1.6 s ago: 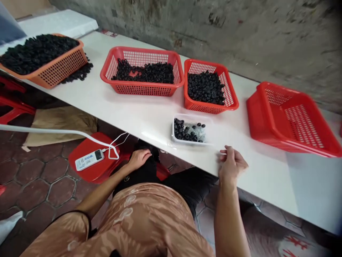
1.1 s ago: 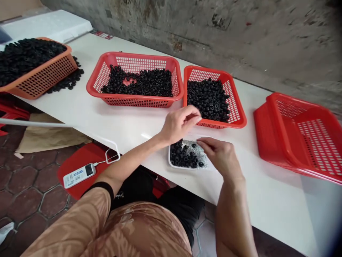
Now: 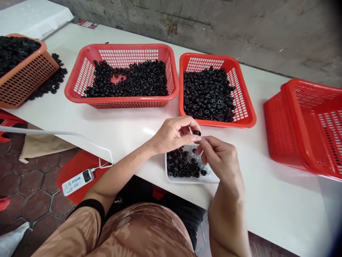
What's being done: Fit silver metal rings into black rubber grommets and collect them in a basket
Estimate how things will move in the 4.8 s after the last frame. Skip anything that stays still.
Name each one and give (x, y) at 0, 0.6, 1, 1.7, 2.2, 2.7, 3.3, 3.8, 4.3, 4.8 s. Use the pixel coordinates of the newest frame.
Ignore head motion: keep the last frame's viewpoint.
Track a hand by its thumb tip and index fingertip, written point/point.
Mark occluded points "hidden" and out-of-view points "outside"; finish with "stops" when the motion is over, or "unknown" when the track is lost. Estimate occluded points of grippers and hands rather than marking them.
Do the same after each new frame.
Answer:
left hand: (202, 139)/(198, 135) (195, 139)/(196, 140) (195, 139)/(194, 140) (197, 144)/(197, 143) (198, 143)/(196, 144) (195, 140)/(194, 142) (195, 139)/(197, 138) (195, 139)/(197, 137) (190, 137)/(197, 138) (196, 138)/(197, 141)
right hand: (197, 138)/(196, 150) (191, 151)/(188, 148) (190, 149)/(189, 151) (198, 145)/(199, 150) (197, 151)/(198, 154) (198, 144)/(194, 146) (201, 142)/(196, 146) (199, 142)/(194, 142) (198, 143)/(195, 144) (201, 143)/(198, 136)

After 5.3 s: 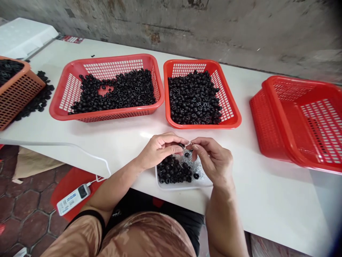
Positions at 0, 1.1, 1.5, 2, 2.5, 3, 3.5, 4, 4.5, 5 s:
silver metal ring: hidden hidden hidden hidden (176, 152) (187, 146) (186, 150) (186, 148) (183, 146) hidden
left hand: (185, 149)/(188, 148) (188, 156)/(192, 139) (186, 153)/(192, 146) (178, 143)/(178, 139) (178, 140)/(180, 140) (185, 147)/(187, 145) (186, 150)/(186, 152) (183, 149)/(188, 138) stops
right hand: (194, 146)/(189, 144) (189, 150)/(189, 150) (185, 152)/(188, 149) (176, 155)/(177, 156) (178, 151)/(178, 156) (190, 145)/(187, 139) (187, 151)/(183, 143) (190, 146)/(185, 140) (186, 146)/(181, 143) (186, 149)/(181, 143)

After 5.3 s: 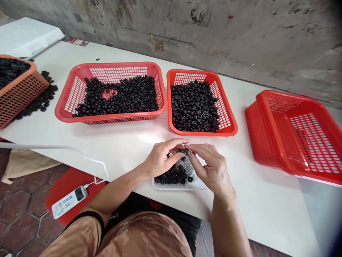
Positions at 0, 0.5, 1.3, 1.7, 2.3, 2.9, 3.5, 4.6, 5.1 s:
black rubber grommet: (183, 151) (178, 142) (175, 140) (176, 140) (174, 140) (167, 133) (184, 128) (176, 137) (176, 135)
left hand: (184, 155)/(190, 142) (174, 144)/(184, 139) (178, 143)/(178, 135) (177, 144)/(178, 135) (175, 143)/(176, 134) (169, 135)/(168, 127) (186, 124)/(185, 125) (178, 133)/(182, 135) (177, 132)/(182, 134)
right hand: (189, 153)/(183, 148) (183, 143)/(177, 142) (182, 142)/(171, 137) (182, 142)/(173, 139) (180, 142)/(175, 143) (173, 135)/(165, 131) (180, 125)/(179, 118) (175, 138)/(172, 131) (175, 136)/(173, 130)

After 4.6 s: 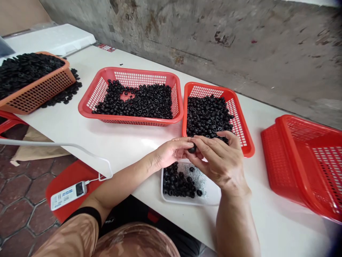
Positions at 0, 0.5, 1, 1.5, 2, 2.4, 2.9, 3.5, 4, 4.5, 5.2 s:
black rubber grommet: (192, 148) (192, 147) (194, 146) (198, 146) (195, 147) (195, 143) (198, 144) (197, 145) (198, 149) (197, 144) (197, 142)
left hand: (195, 145)/(197, 147) (195, 143)/(198, 146) (196, 143)/(198, 146) (200, 145)/(197, 149) (199, 143)/(196, 147) (198, 143)/(196, 145) (202, 146)/(197, 153) (196, 138)/(196, 150) (200, 152)/(198, 147) (202, 145)/(199, 149) (197, 142)/(198, 145)
right hand: (191, 149)/(189, 142) (191, 148)/(190, 141) (193, 146)/(191, 140) (203, 145)/(195, 142) (198, 145)/(192, 138) (189, 143)/(190, 136) (195, 145)/(193, 139) (193, 146)/(192, 140) (193, 148)/(190, 140) (195, 144)/(191, 133) (191, 142)/(189, 129)

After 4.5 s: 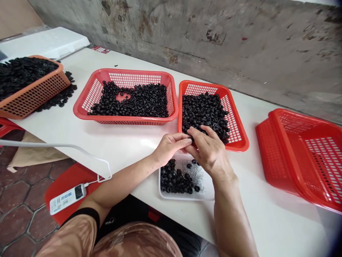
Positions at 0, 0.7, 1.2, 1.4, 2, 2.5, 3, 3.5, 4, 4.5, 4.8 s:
black rubber grommet: (191, 140) (191, 139) (192, 138) (191, 138) (192, 139) (226, 125) hidden hidden hidden hidden hidden
left hand: (196, 141)/(194, 145) (191, 139)/(192, 141) (195, 138)/(194, 144) (193, 138)/(193, 144) (188, 131)/(191, 143) (181, 125)/(186, 133) (184, 127)/(187, 134) (185, 129)/(187, 135) (187, 130)/(189, 136) (200, 149)/(200, 150) (193, 139)/(195, 137)
right hand: (190, 141)/(185, 130) (186, 139)/(183, 126) (189, 137)/(187, 129) (186, 139)/(185, 129) (185, 139)/(185, 131) (233, 127)/(263, 109) (192, 155)/(187, 156) (169, 163)/(171, 162) (174, 163)/(174, 166) (196, 149)/(193, 152) (188, 165)/(187, 165)

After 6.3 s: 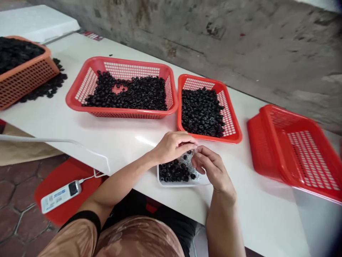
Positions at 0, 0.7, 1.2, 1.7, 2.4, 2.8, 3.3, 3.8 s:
left hand: (196, 146)/(199, 147) (196, 144)/(191, 149) (195, 146)/(193, 147) (195, 147)/(193, 149) (196, 148)/(198, 147) stops
right hand: (195, 152)/(194, 158) (199, 148)/(196, 149) (200, 147)/(197, 148) (201, 147)/(197, 146) (201, 147)/(193, 147) (200, 149)/(194, 148) stops

